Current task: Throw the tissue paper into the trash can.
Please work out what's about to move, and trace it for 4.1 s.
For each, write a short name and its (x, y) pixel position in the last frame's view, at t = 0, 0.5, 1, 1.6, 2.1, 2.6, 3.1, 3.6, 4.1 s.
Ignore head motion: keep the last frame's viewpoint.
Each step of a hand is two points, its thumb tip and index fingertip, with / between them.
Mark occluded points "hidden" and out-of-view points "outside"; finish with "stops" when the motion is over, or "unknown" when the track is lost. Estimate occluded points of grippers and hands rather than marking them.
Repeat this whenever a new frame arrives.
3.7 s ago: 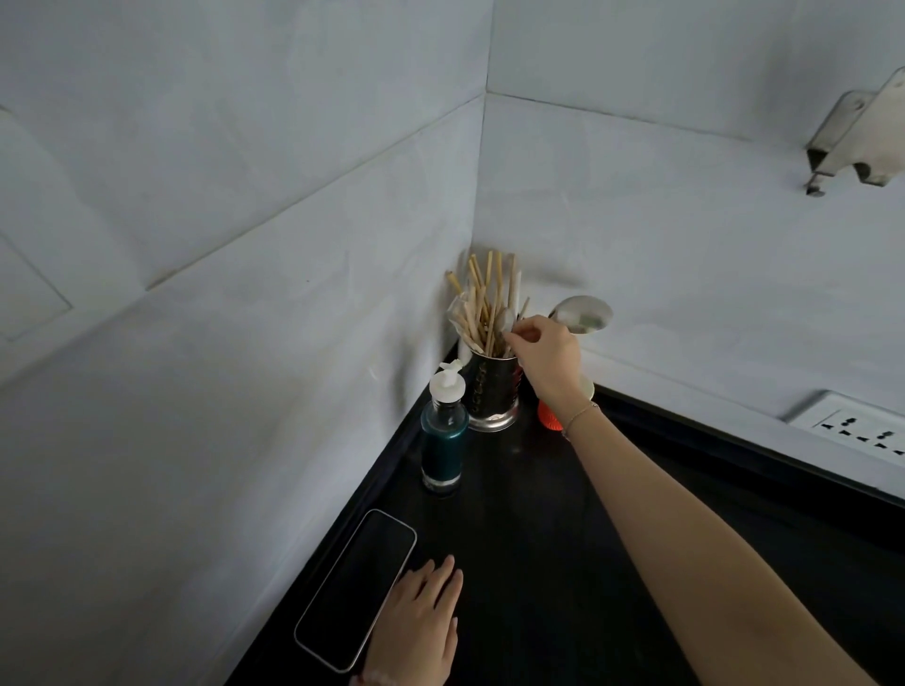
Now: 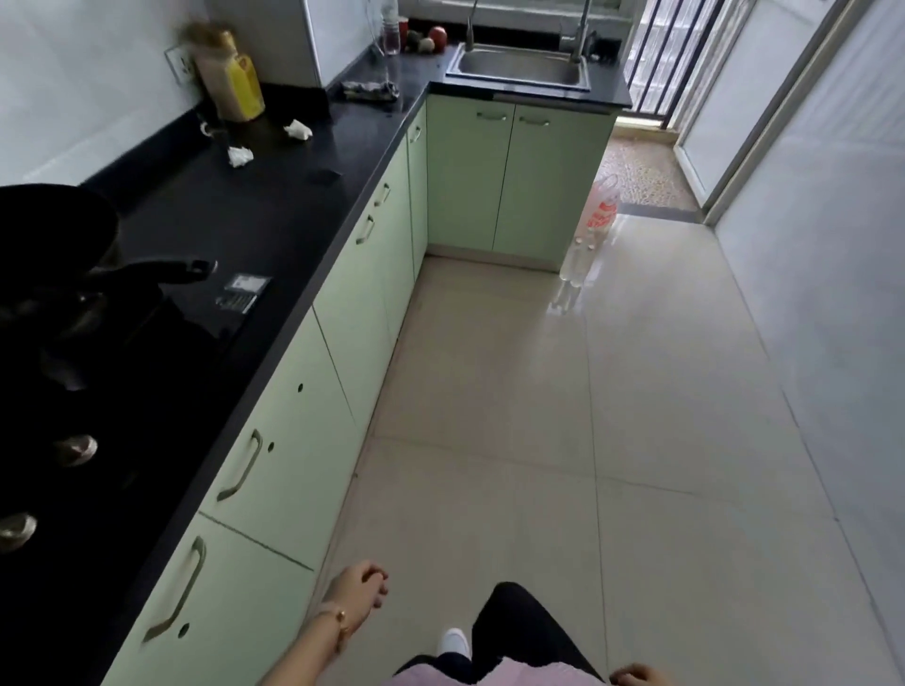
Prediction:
crumpled white tissue: (239, 157) (239, 157) (239, 157) (239, 157) (239, 157) (239, 157) (247, 159) (287, 121) (432, 137)
crumpled white tissue: (298, 130) (298, 130) (298, 130) (298, 130) (298, 130) (296, 135) (306, 136) (346, 109) (498, 166)

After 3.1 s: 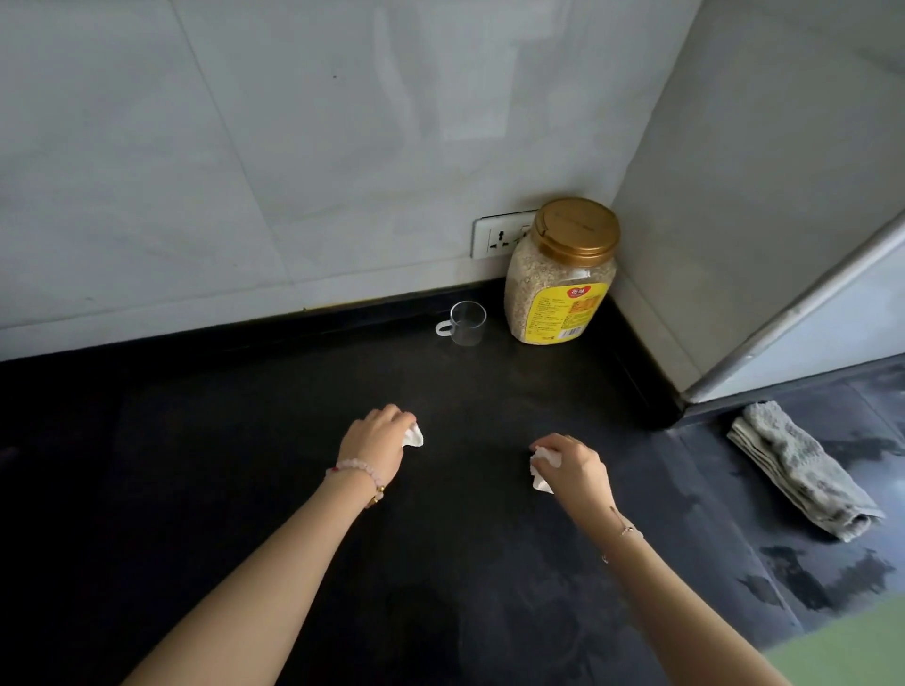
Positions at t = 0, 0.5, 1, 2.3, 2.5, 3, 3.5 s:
crumpled white tissue: (412, 434) (459, 508) outside hidden hidden hidden hidden
crumpled white tissue: (543, 470) (625, 574) outside hidden hidden hidden hidden
left hand: (397, 435)/(414, 413) (476, 515)/(459, 530) outside unknown
right hand: (539, 458)/(531, 447) (624, 547)/(619, 546) outside unknown

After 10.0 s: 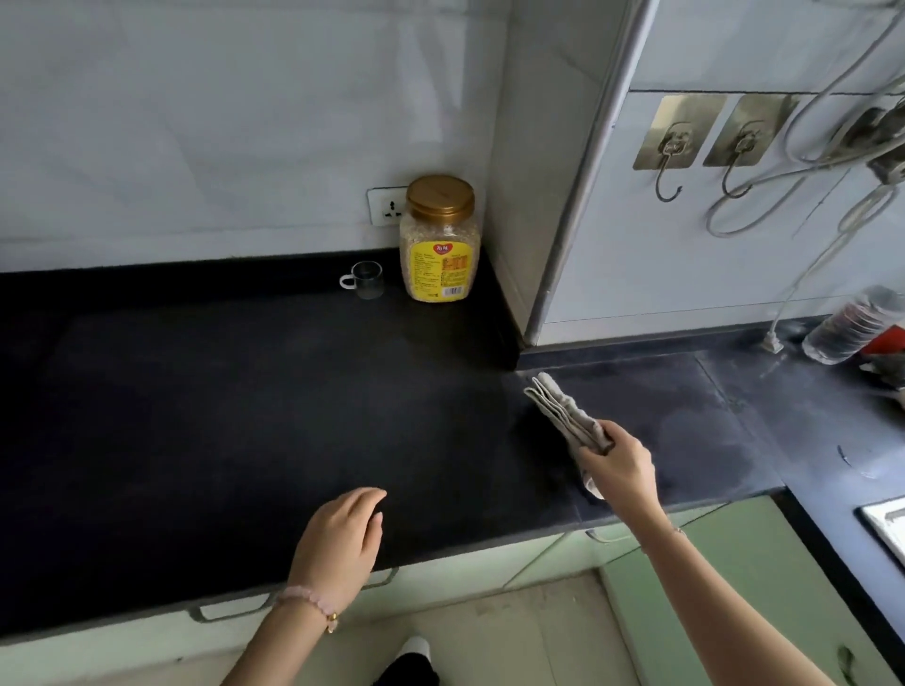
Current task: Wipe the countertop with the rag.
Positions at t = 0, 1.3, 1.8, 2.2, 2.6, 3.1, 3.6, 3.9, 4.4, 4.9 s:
folded grey rag: (571, 429) (340, 467) (340, 437) (266, 474) (307, 436) (259, 463) (204, 470) (302, 463) (189, 518) (170, 512)
left hand: (379, 520)/(383, 516) (108, 572)/(125, 528) (101, 551)/(123, 520) (97, 554)/(121, 517) (74, 567)/(98, 528) (80, 572)/(98, 530) (71, 558)/(95, 512) (59, 567)/(86, 525) (46, 585)/(75, 540) (30, 571)/(64, 529)
right hand: (583, 448)/(580, 431) (342, 517)/(359, 480) (322, 461)/(342, 419) (269, 510)/(271, 465) (305, 443)/(326, 403) (280, 495)/(258, 449) (219, 506)/(205, 462) (314, 490)/(307, 447) (207, 558)/(182, 528) (168, 557)/(166, 521)

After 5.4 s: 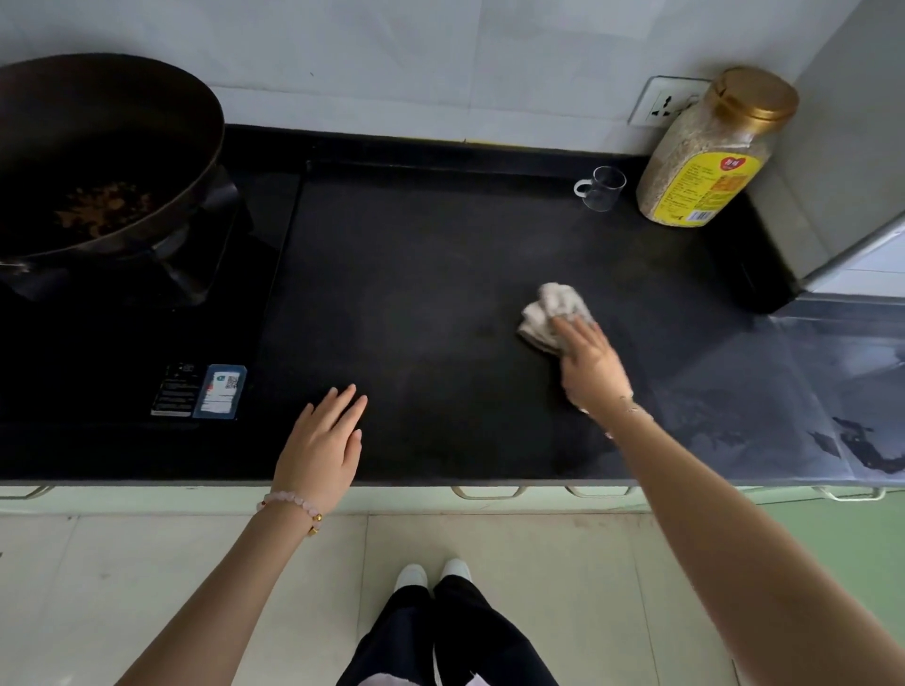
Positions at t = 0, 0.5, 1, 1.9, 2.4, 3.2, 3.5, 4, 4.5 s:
folded grey rag: (560, 325) (457, 399) (545, 351) (595, 386) (602, 413) (766, 427) (902, 414) outside (886, 372)
left hand: (349, 437)/(356, 403) (346, 433)/(356, 402) (351, 429)/(359, 395) (349, 437)/(356, 402) (349, 448)/(355, 411) (426, 418)/(423, 396) (660, 418)/(664, 395) (702, 420)/(706, 388) (700, 411)/(701, 387)
right hand: (576, 358)/(558, 325) (473, 442)/(447, 407) (546, 381)/(537, 344) (591, 405)/(594, 371) (603, 414)/(611, 428) (776, 421)/(785, 413) outside outside (900, 373)/(892, 362)

